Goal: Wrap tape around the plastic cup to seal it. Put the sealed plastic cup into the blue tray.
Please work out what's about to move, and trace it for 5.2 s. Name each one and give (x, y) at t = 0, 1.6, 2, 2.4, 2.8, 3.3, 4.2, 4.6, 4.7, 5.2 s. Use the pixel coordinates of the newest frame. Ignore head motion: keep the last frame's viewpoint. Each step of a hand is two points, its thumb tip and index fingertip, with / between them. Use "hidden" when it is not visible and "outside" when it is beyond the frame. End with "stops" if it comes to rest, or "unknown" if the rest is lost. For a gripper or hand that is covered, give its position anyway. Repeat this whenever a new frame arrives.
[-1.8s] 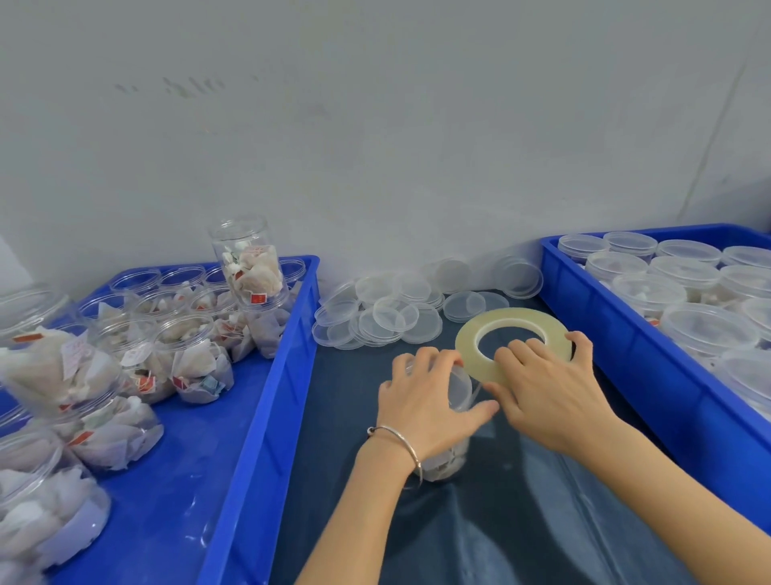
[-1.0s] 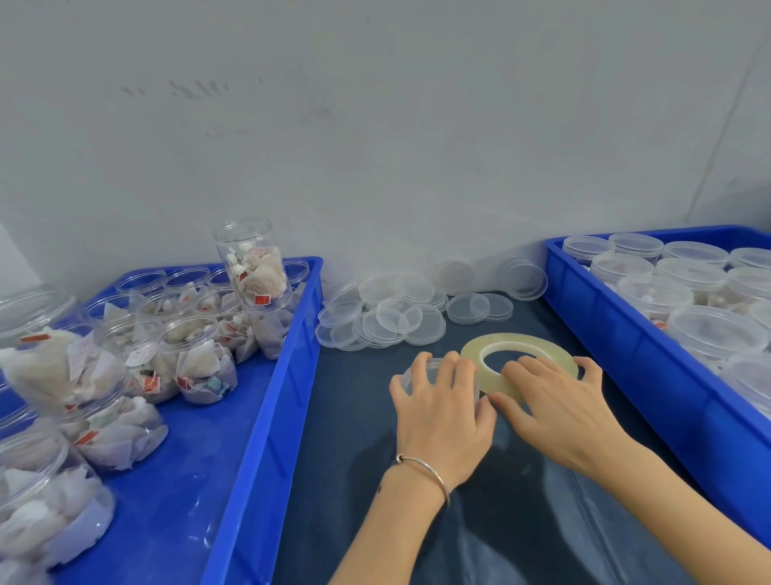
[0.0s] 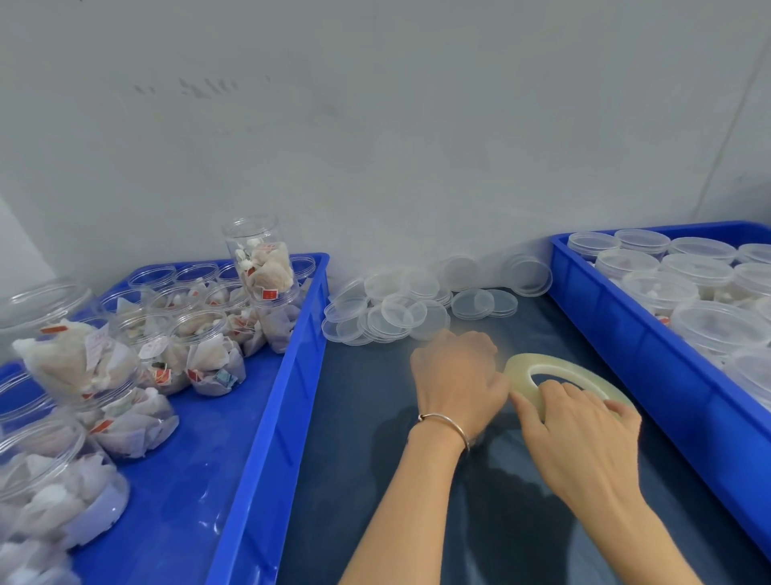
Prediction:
roll of clear yellowish tape: (569, 392) (510, 399) stops
clear plastic cup of sachets: (460, 396) outside outside outside outside (726, 359) hidden hidden hidden hidden
left hand: (497, 371)/(492, 353) outside unknown
right hand: (519, 378)/(537, 410) (762, 381)/outside unknown

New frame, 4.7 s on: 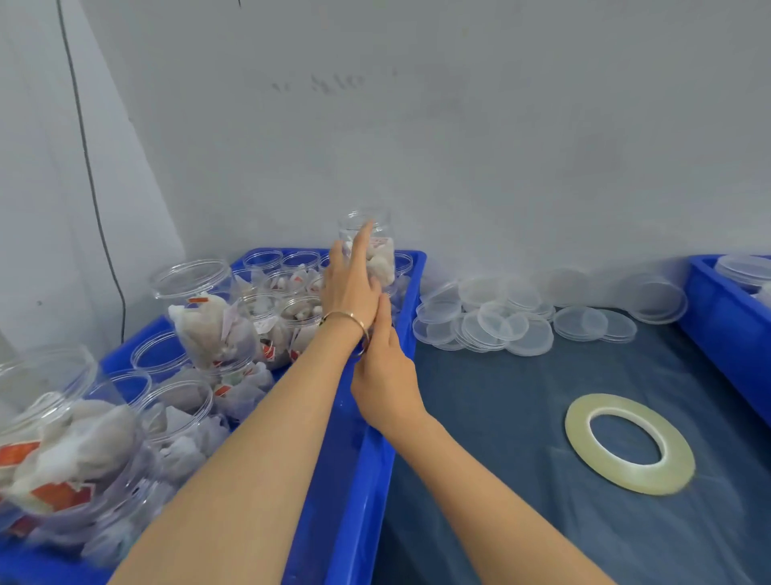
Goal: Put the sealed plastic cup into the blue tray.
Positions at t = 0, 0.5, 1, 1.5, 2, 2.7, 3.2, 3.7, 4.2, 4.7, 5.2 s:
clear plastic cup of sachets: (370, 251) (372, 253) (519, 341) (561, 438) (557, 442) (550, 448) (564, 458) (568, 468) (567, 473) (575, 486) (556, 489)
translucent round plastic lid: hidden hidden hidden hidden hidden (557, 371) (559, 378) (579, 415) (566, 433) (576, 450) (572, 454)
left hand: (363, 275)/(365, 220) (383, 238)/(371, 237) (548, 340)/(541, 347) (536, 383)/(536, 380) (510, 367)/(511, 321) (537, 418)/(548, 412) (557, 427)/(576, 422) (574, 469)/(547, 397) (614, 502)/(576, 415) (600, 526)/(597, 445) (575, 489)/(582, 447)
right hand: (363, 361)/(378, 292) (364, 356)/(367, 305) (599, 411)/(611, 363) (594, 406)/(567, 392) (586, 410)/(552, 396) (637, 389)/(644, 366) (576, 367)/(566, 353) (569, 419)/(537, 375) (555, 466)/(523, 435) (567, 485)/(533, 466) (542, 472)/(531, 445)

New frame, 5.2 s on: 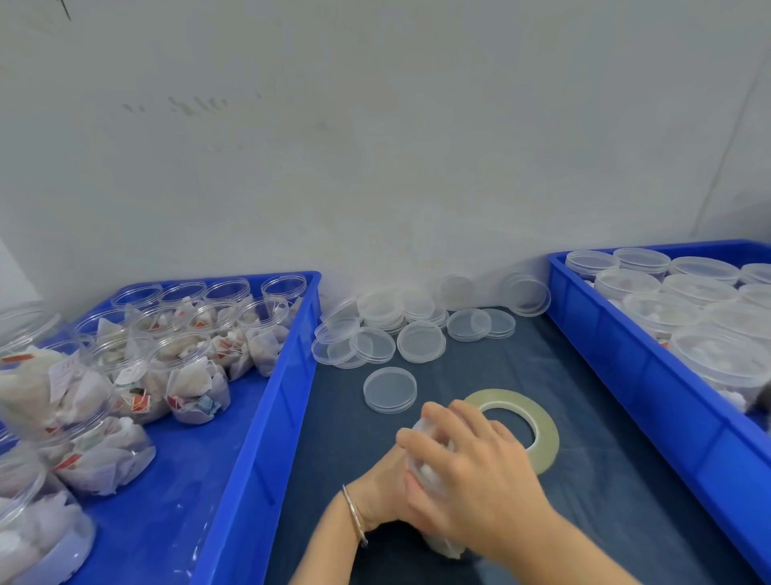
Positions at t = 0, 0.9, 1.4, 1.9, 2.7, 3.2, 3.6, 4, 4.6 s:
roll of clear yellowish tape: (510, 432) (510, 432) (510, 432) (510, 432) (591, 507) (578, 539) (576, 550) (591, 509) (586, 461)
clear plastic cup of sachets: (440, 492) hidden hidden (459, 465) (450, 451) (449, 454) (449, 454) (449, 454) (448, 460)
translucent round plastic lid: (443, 456) (462, 495) (458, 453) (458, 435) (448, 423) stops
right hand: (410, 482)/(403, 456) (470, 541)/(415, 536) (426, 491)/(418, 475) (512, 404)/(494, 385) (582, 462)/(581, 512) (551, 554)/(547, 568) (553, 572)/(555, 575) (548, 511)/(569, 514) (511, 470)/(496, 410)

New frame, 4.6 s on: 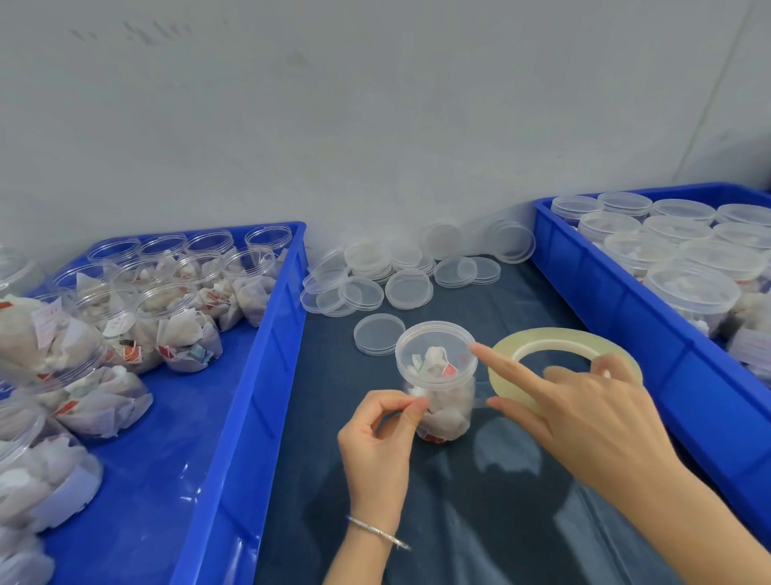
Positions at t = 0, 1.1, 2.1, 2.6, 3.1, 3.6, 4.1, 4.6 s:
roll of clear yellowish tape: (564, 374) (554, 367) (541, 378) (614, 344) (532, 292) (471, 299) (469, 316) (508, 348)
left hand: (422, 405)/(421, 412) (419, 387)/(411, 394) (473, 397)/(434, 357) (467, 398)/(431, 359) (446, 401)/(414, 363) (432, 402)/(399, 354) (427, 398)/(430, 324) (477, 390)/(448, 339)
right hand: (496, 389)/(482, 340) (488, 368)/(488, 347) (511, 385)/(544, 384) (613, 360)/(644, 374) (511, 311)/(538, 312) (452, 313)/(476, 313) (460, 324)/(488, 338) (499, 357)/(522, 358)

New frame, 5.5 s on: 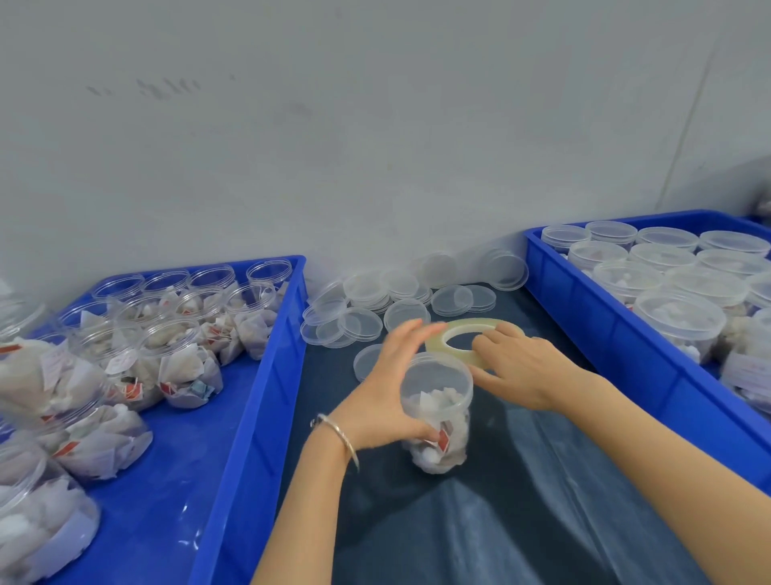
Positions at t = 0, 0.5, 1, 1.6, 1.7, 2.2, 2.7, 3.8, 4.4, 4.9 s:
roll of clear yellowish tape: (475, 343) (501, 363) (514, 344) (490, 345) (491, 347) (507, 339) (508, 343) (527, 337) (538, 354) (516, 372)
clear plastic cup of sachets: (436, 414) (432, 411) (431, 407) (422, 391) (421, 390) (427, 391) (425, 389) (434, 381) (440, 378) (410, 356)
translucent round plastic lid: (434, 384) (432, 387) (429, 376) (420, 362) (419, 362) (422, 360) (422, 356) (431, 350) (439, 348) (405, 334)
left hand: (441, 437)/(438, 335) (490, 438)/(417, 371) (440, 433)/(430, 365) (416, 404)/(394, 342) (433, 398)/(401, 334) (459, 361)/(435, 324) (460, 358)/(431, 322) (466, 356)/(454, 332) (474, 360)/(471, 335) (437, 345)/(430, 320)
right hand: (460, 357)/(489, 366) (481, 379)/(509, 384) (510, 362)/(529, 366) (471, 363)/(500, 370) (473, 364)/(502, 371) (478, 356)/(514, 365) (470, 359)/(506, 372) (483, 351)/(514, 364) (481, 367)/(524, 398) (476, 381)/(508, 403)

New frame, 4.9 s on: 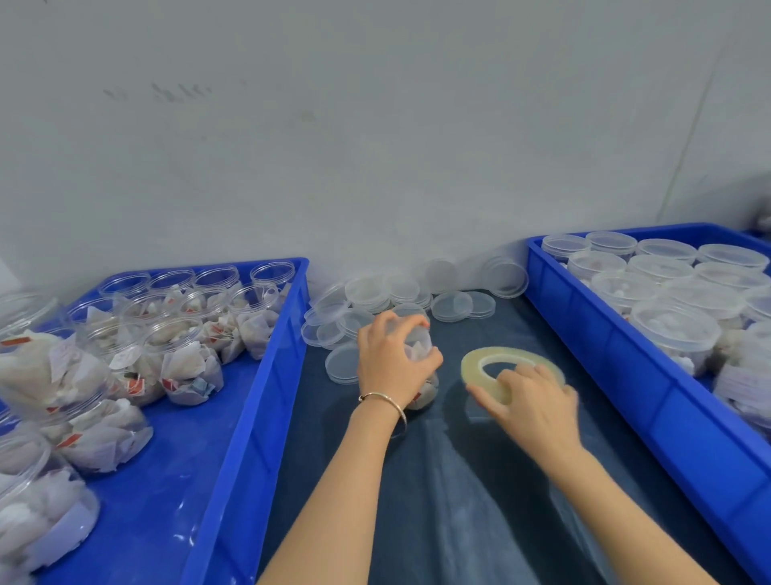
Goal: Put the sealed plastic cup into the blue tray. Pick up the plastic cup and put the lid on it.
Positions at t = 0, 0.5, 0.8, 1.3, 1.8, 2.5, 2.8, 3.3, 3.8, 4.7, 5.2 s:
roll of clear yellowish tape: (511, 378) (491, 393) stops
clear plastic cup of sachets: (407, 359) (521, 334) (752, 332) (744, 377) (731, 382) hidden hidden hidden hidden hidden hidden
clear plastic cup of sachets: (42, 362) (42, 362) (42, 362) (42, 362) (42, 362) (42, 362) outside (33, 343) (427, 368) (441, 430) (451, 427)
translucent round plastic lid: (402, 338) (518, 323) (744, 318) (742, 360) (734, 368) hidden hidden hidden hidden hidden hidden
translucent round plastic lid: (347, 364) (347, 364) (347, 364) (347, 364) (347, 364) (347, 364) (347, 364) (347, 364) (347, 364) (367, 384) (443, 394)
left hand: (434, 350)/(428, 325) (577, 330)/(549, 293) unknown
right hand: (471, 386)/(503, 408) (527, 363)/(556, 290) (682, 374)/outside (710, 399)/(721, 375) (748, 411)/outside (200, 395)/(206, 334) (207, 414)/(204, 351) (193, 412)/(200, 334) (388, 434)/(424, 379) (419, 500)/(449, 399) (416, 491)/(443, 415)

